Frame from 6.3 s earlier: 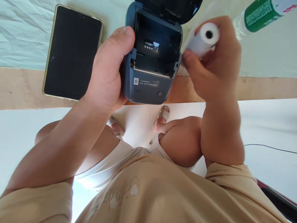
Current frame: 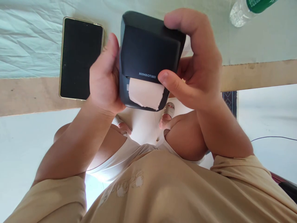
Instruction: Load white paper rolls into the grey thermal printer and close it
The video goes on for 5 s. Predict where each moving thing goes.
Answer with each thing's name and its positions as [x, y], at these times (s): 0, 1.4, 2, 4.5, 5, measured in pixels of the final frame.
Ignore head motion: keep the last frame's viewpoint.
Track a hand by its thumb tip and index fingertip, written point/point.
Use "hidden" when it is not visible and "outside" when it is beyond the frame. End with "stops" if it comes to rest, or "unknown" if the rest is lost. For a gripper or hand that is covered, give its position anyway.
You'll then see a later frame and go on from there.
white paper roll with narrow core: [179, 42] [179, 42] [179, 42] [145, 69] [150, 74]
white paper roll with wide black core: [146, 92] [154, 77] [276, 3] [209, 22] [209, 22]
right hand: [162, 73]/[162, 28] [167, 63]/[161, 55] outside/[218, 1] [155, 95]/[160, 89] [161, 55]/[160, 30]

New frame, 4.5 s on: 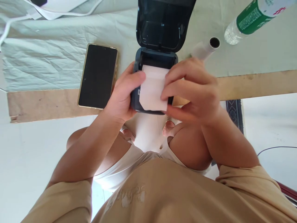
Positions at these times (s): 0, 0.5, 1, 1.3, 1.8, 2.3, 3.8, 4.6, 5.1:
grey thermal printer: [155, 73] [159, 73] [157, 81] [157, 80] [158, 79] [155, 80] [156, 74] stops
white paper roll with narrow core: [154, 84] [157, 87] [155, 105] [157, 104] [157, 103] [151, 100] [233, 42] [184, 64] [184, 64]
left hand: [145, 68]/[152, 66] [160, 84]/[153, 65] [152, 72]/[149, 63] [159, 81]/[152, 62] [154, 74]/[155, 62] [137, 63]/[147, 67] [140, 59]/[152, 62] [136, 59]/[148, 59] [136, 61]/[151, 57]
right hand: [162, 104]/[166, 100] [168, 75]/[166, 53] [163, 93]/[164, 55] [164, 93]/[162, 60] [162, 89]/[162, 61] [161, 94]/[167, 53] [222, 46]/[205, 45] [211, 53]/[222, 26] unknown

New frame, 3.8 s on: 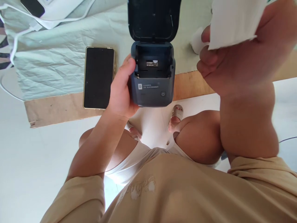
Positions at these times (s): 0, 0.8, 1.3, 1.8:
grey thermal printer: [152, 68] [150, 68] [150, 69] [155, 75]
white paper roll with narrow core: [234, 22] [182, 54] [182, 54] hidden
left hand: [135, 55]/[148, 56] [130, 56]/[143, 53] [131, 58]/[146, 51] [146, 67]/[147, 53]
right hand: [222, 28]/[203, 30] [211, 38]/[222, 4] unknown

